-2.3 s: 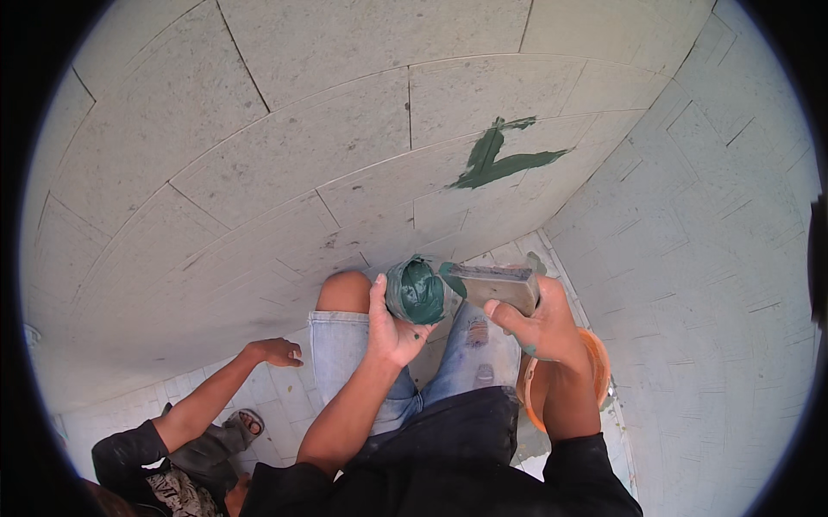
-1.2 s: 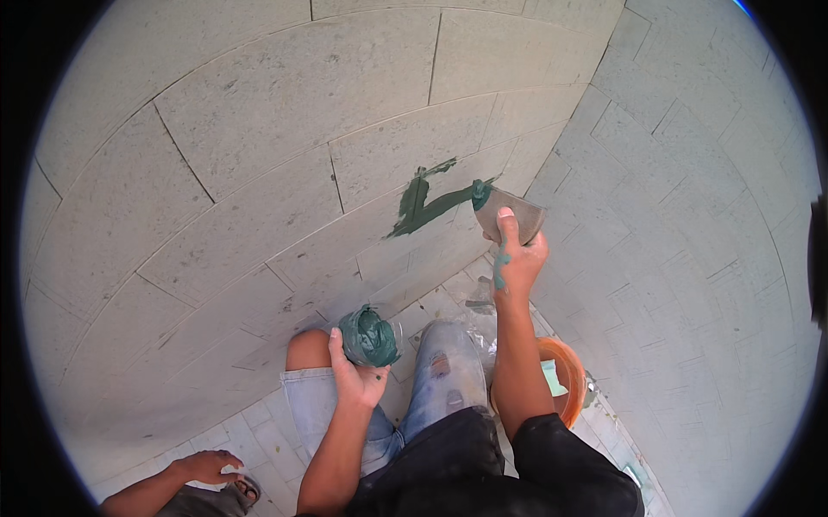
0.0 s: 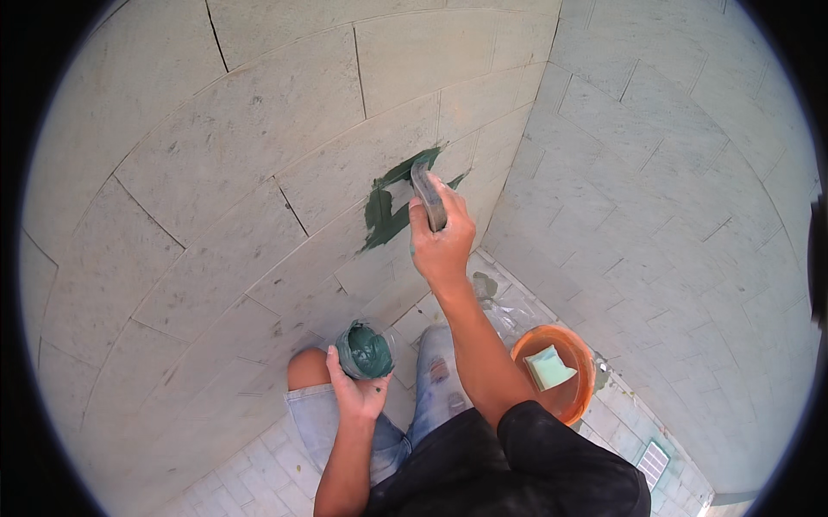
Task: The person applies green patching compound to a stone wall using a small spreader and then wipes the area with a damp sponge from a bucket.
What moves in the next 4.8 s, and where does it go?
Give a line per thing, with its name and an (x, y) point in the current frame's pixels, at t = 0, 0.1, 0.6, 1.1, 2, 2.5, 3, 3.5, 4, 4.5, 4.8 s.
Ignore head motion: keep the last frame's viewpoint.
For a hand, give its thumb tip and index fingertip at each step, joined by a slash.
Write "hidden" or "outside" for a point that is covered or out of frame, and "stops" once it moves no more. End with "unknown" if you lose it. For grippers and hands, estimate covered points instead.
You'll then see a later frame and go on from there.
plastic cup of green compound: (366, 352) (367, 351) (352, 371) (356, 371) (362, 364) (371, 353) (365, 362) (371, 351) stops
small gray spreader: (428, 196) (385, 228) (307, 260) (311, 275) (322, 283) (356, 277) (329, 275) (417, 209) (475, 169) (461, 191) (455, 174)
right hand: (409, 205)/(428, 174) (376, 236)/(390, 201) (314, 279)/(331, 226) (313, 296)/(318, 250) (323, 303)/(328, 252) (346, 291)/(358, 246) (325, 291)/(334, 250) (398, 216)/(418, 192) (455, 172)/(479, 159) (439, 205)/(454, 179) (435, 183)/(453, 165)

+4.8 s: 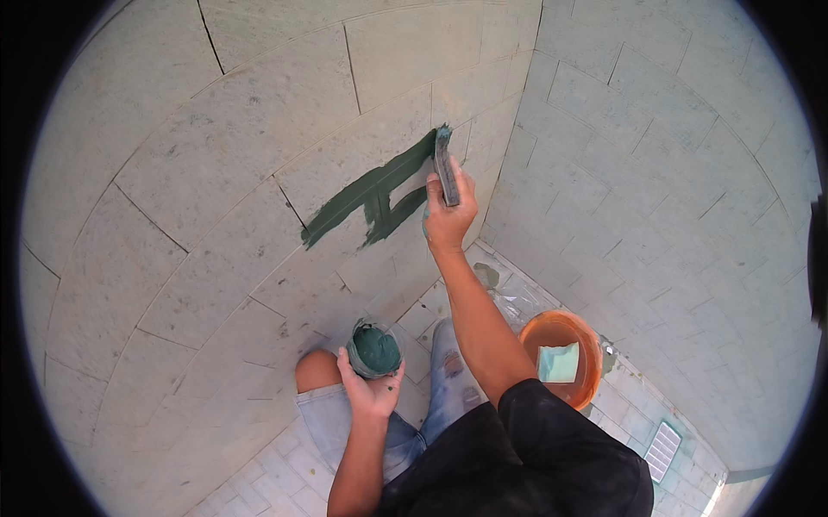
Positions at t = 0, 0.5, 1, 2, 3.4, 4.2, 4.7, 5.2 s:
plastic cup of green compound: (374, 350) (374, 352) (378, 353) (375, 350) (374, 369) (374, 342) (378, 336) (383, 337)
small gray spreader: (446, 167) (478, 149) (448, 185) (434, 155) (475, 160) (440, 184) (441, 190) (441, 156)
left hand: (340, 348)/(366, 335) (341, 349)/(366, 338) (345, 350)/(370, 339) (343, 349)/(367, 338) (345, 363)/(377, 355) (344, 333)/(378, 331) (346, 325)/(380, 322) unknown
right hand: (428, 176)/(444, 158) (464, 155)/(474, 149) (438, 202)/(448, 170) (426, 178)/(446, 137) (456, 184)/(472, 147) (451, 205)/(442, 163) (455, 206)/(446, 165) (431, 179)/(456, 143)

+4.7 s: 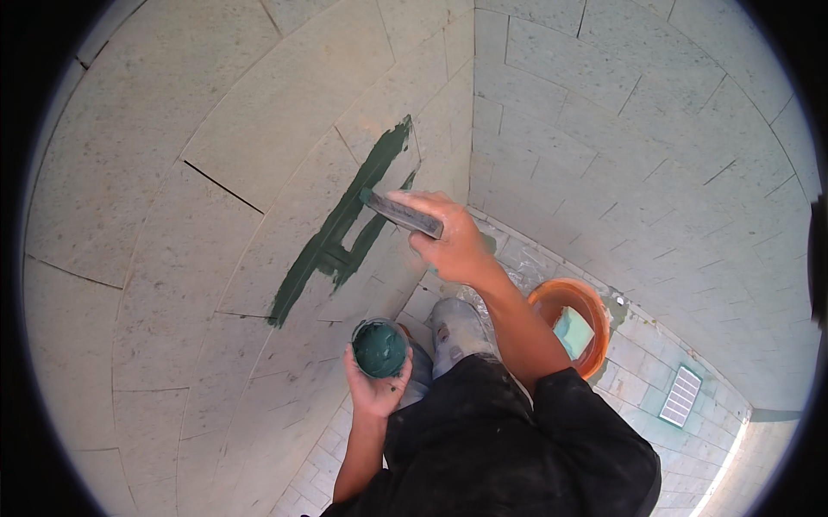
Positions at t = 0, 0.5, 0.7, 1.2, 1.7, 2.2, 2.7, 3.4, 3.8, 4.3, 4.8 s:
plastic cup of green compound: (380, 349) (384, 350) (386, 350) (386, 348) (383, 366) (371, 381) (369, 375) (362, 382) (388, 367) (449, 319) (447, 297)
small gray spreader: (401, 215) (393, 174) (398, 221) (357, 251) (348, 279) (326, 306) (343, 280) (315, 333) (440, 325) (513, 340) (510, 315)
right hand: (420, 227)/(400, 185) (389, 201)/(408, 154) (407, 238)/(395, 194) (355, 258)/(351, 222) (353, 286)/(344, 254) (334, 329)/(321, 286) (341, 309)/(338, 263) (322, 345)/(307, 308) (442, 329)/(450, 304) (511, 342)/(516, 321) (521, 309)/(509, 299)

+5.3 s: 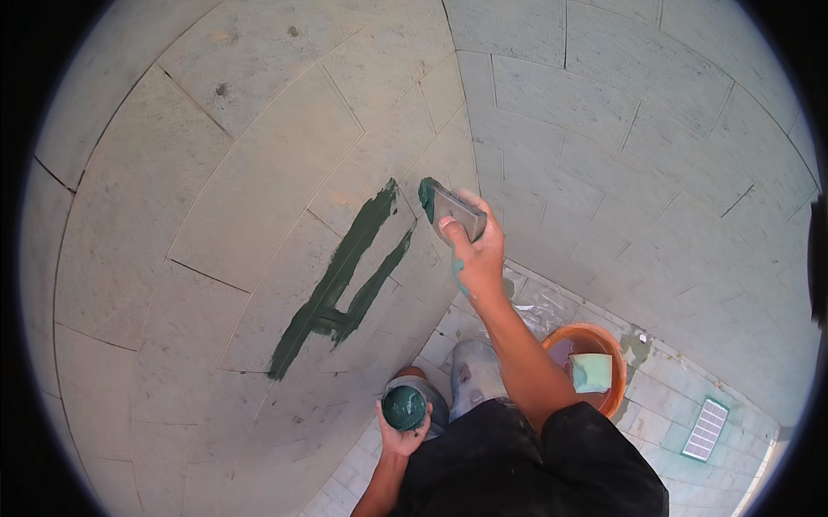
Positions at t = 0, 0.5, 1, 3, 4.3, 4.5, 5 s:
plastic cup of green compound: (404, 407) (407, 424) stops
small gray spreader: (453, 212) (398, 260) (390, 265) (450, 164) (423, 213) (476, 134) (404, 251)
left hand: (378, 399)/(408, 393) (382, 417)/(413, 409) stops
right hand: (443, 223)/(456, 199) (394, 276)/(404, 224) (402, 272)/(392, 238) (438, 185)/(446, 152) (430, 220)/(432, 179) (468, 157)/(476, 125) (418, 249)/(414, 212)

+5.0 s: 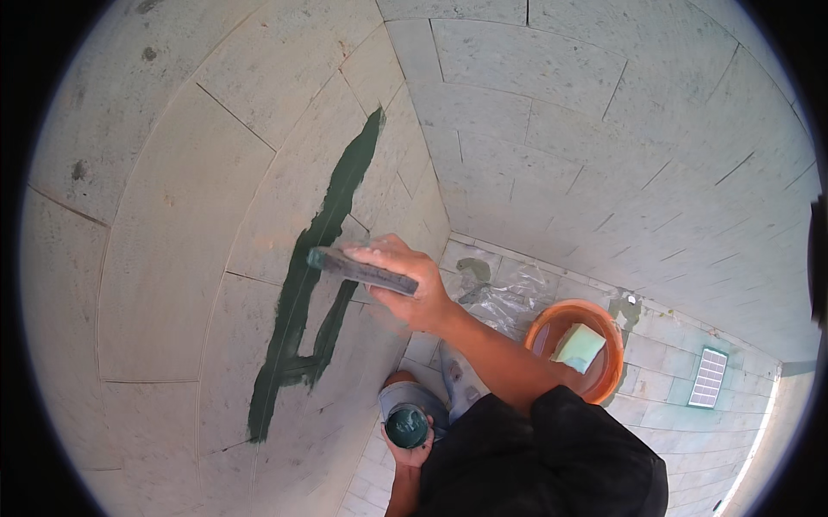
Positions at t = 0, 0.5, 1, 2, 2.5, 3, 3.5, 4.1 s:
small gray spreader: (362, 271) (411, 108) (431, 101) (390, 133) (417, 124) (430, 101) (443, 105) (437, 101)
right hand: (379, 265)/(365, 225) (397, 123)/(417, 98) (426, 124)/(434, 95) (391, 160)/(398, 118) (413, 148)/(411, 110) (426, 123)/(435, 91) (434, 137)/(430, 99) (431, 124)/(432, 96)

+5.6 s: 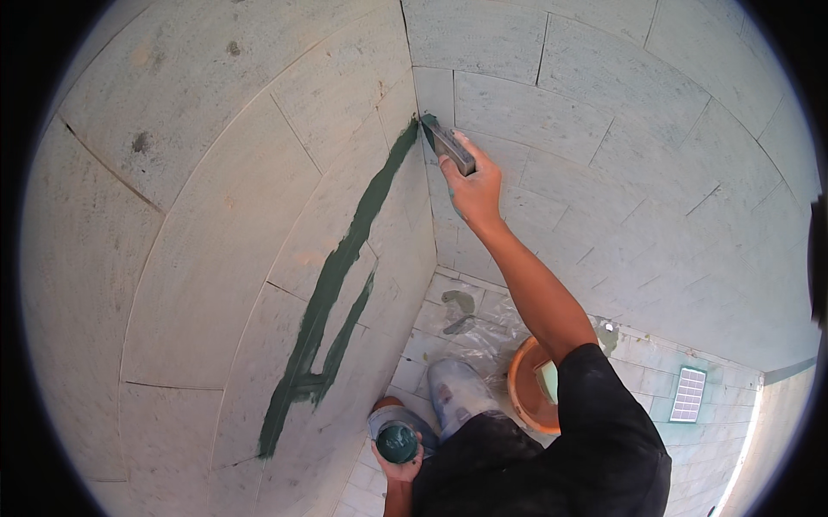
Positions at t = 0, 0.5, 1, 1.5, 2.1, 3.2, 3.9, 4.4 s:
plastic cup of green compound: (397, 443) (396, 442) (395, 443) (396, 443) (395, 442) (385, 440) (427, 452) (395, 465)
small gray spreader: (448, 145) (414, 190) (427, 151) (421, 175) (418, 184) hidden (462, 452) (411, 457)
left hand: (370, 441)/(396, 428) (370, 441)/(395, 429) (367, 442)/(395, 428) (370, 440)/(394, 429) (369, 439)/(397, 427) (382, 440)/(404, 422) (399, 448)/(426, 440) (377, 459)/(401, 447)
right hand: (446, 160)/(456, 136) (408, 210)/(409, 180) (416, 170)/(427, 144) (409, 192)/(421, 163) (403, 198)/(411, 168) (409, 456)/(397, 432) (460, 453)/(466, 425) (526, 381)/(545, 349)

